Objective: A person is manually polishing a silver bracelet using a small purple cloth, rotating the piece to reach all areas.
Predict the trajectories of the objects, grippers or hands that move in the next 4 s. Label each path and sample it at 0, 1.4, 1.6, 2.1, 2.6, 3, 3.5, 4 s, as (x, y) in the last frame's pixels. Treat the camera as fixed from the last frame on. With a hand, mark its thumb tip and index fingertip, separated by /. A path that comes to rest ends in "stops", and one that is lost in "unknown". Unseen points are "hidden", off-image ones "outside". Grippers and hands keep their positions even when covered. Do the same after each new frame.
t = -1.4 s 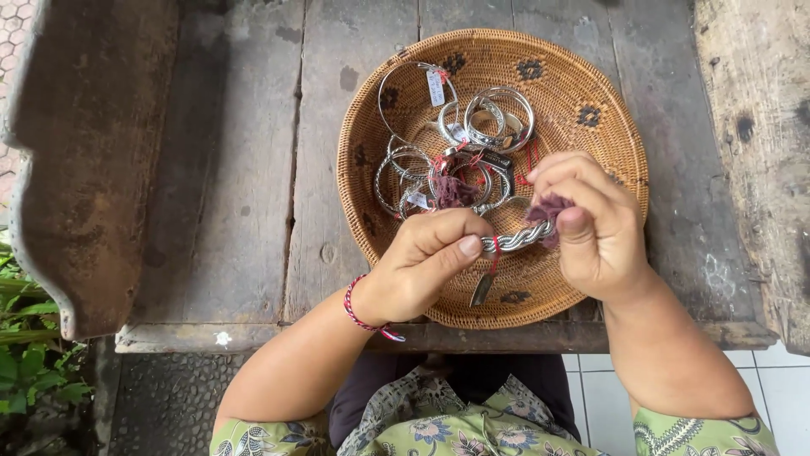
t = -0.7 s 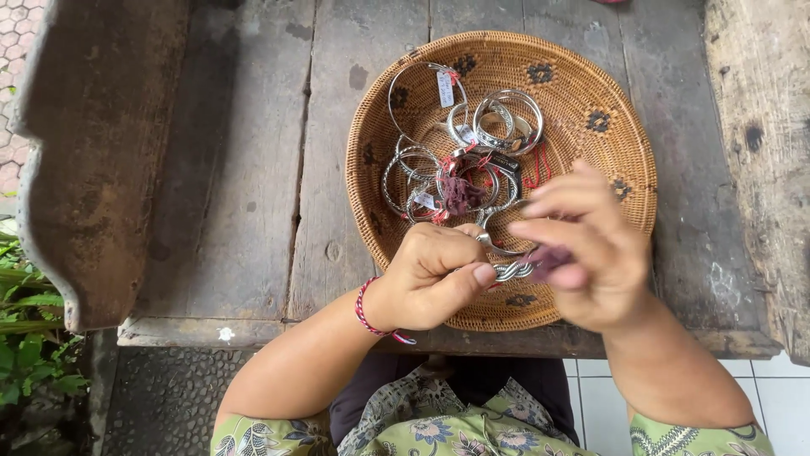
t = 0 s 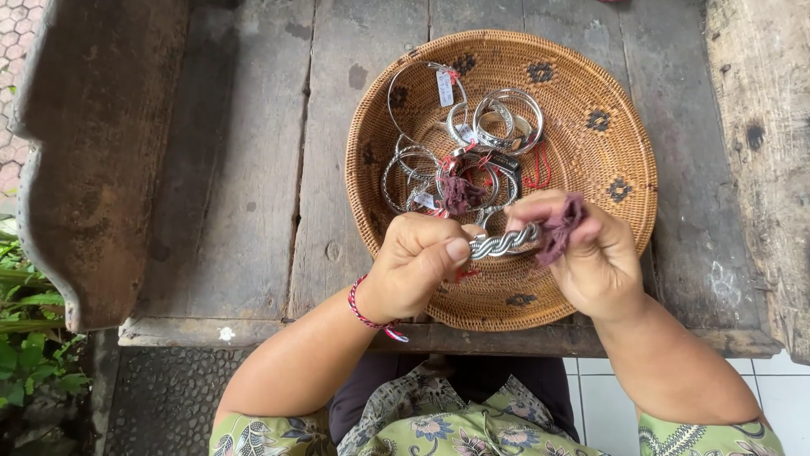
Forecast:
twisted silver bracelet: (504, 238) (499, 236) (512, 241) (510, 238) (518, 241) (516, 240) (520, 230) (521, 229)
small purple cloth: (562, 228) (513, 235) (546, 217) (563, 208) (543, 231) (544, 242) (576, 202) (561, 198)
left hand: (471, 237)/(457, 281) (497, 256)/(452, 281) (504, 264)/(458, 286) (482, 255)/(447, 285) (497, 252)/(509, 269) (505, 258)/(521, 262) (509, 265)/(518, 268) (511, 257)/(518, 265)
right hand: (593, 227)/(519, 224) (523, 246)/(501, 224) (561, 211)/(524, 203) (591, 193)/(532, 193) (553, 228)/(529, 246) (551, 263)/(510, 195) (590, 211)/(559, 218) (579, 202)/(556, 208)

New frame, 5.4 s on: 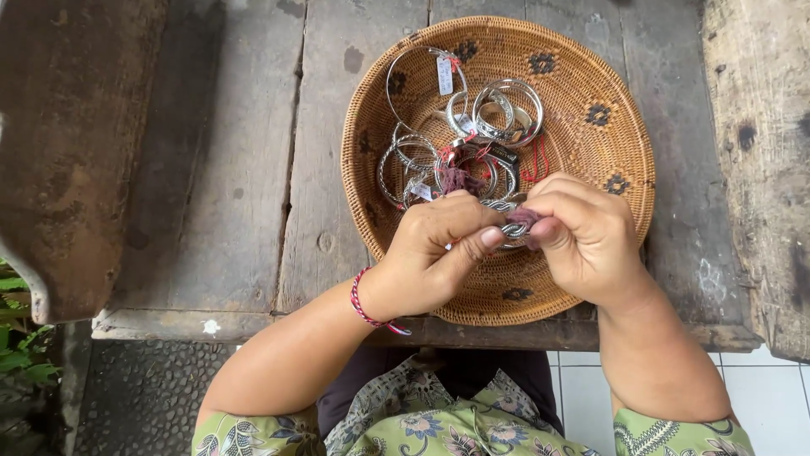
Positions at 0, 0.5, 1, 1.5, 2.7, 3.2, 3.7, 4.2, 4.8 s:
twisted silver bracelet: (509, 224) (499, 199) (513, 203) (541, 226) (550, 215) (538, 190) (526, 193) (522, 198) (515, 193)
small purple cloth: (525, 223) (532, 207) (559, 207) (585, 199) (578, 172) (552, 180) (537, 192) (535, 195) (530, 193)
left hand: (497, 228)/(510, 237) (466, 208)/(480, 223) (480, 209)/(497, 203) (488, 237)/(509, 242) (519, 235)/(516, 246) (527, 195)/(499, 211) (518, 196)/(483, 213) (509, 194)/(518, 206) (508, 192)/(505, 213)
right hand: (529, 219)/(521, 228) (540, 207)/(508, 187) (582, 192)/(543, 210) (608, 166)/(573, 211) (589, 159)/(568, 163) (562, 191)/(551, 195) (538, 199)/(536, 183) (529, 205)/(528, 180) (534, 199)/(521, 167)

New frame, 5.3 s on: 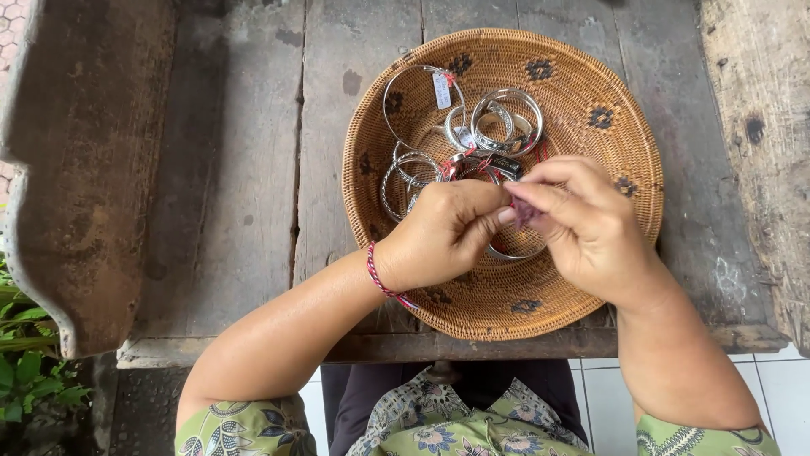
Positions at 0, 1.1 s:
left hand: (513, 215)/(499, 230) (511, 216)/(479, 234)

